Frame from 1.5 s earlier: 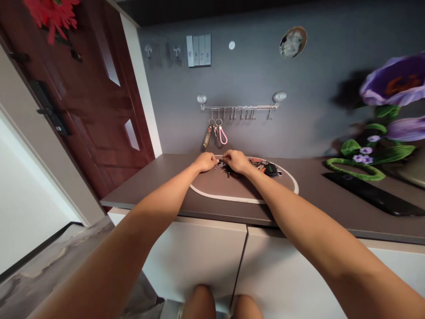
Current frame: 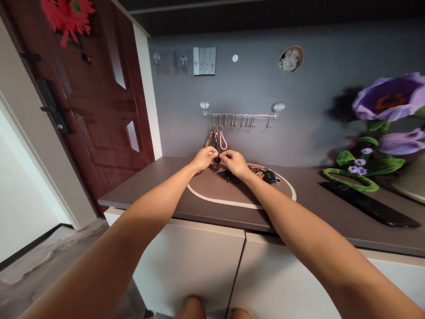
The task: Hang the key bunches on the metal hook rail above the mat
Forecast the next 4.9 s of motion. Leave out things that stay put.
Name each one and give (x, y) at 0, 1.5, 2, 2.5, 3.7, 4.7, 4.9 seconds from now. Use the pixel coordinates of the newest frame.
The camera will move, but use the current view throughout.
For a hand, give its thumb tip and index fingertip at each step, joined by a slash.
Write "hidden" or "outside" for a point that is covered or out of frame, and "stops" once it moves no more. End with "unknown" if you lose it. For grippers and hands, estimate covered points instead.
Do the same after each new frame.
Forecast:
black-headed key bunch: (217, 159) (228, 131) (227, 129) (227, 131) stops
left hand: (218, 154)/(218, 155) (217, 155)/(219, 159) (217, 155)/(219, 160) (217, 155)/(219, 160) (219, 163)/(222, 162) (219, 166)/(219, 168) (218, 163)/(219, 166)
right hand: (222, 156)/(220, 158) (231, 128)/(229, 130) (230, 124)/(228, 125) (229, 128)/(227, 127) (228, 156)/(226, 156) (228, 167)/(225, 168) (227, 167)/(225, 167)

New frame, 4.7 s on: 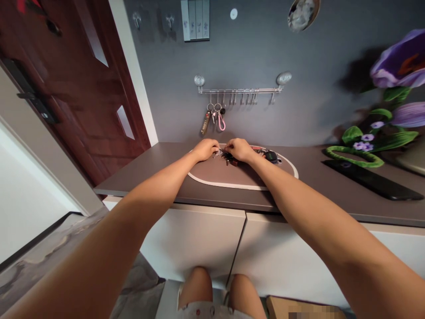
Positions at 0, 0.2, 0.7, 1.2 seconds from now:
left hand: (218, 149)/(219, 151) (218, 146)/(219, 149) (219, 140)/(220, 142) (219, 139)/(220, 140)
right hand: (228, 149)/(225, 150) (228, 149)/(225, 150) (224, 147)/(223, 144) (223, 142)/(222, 143)

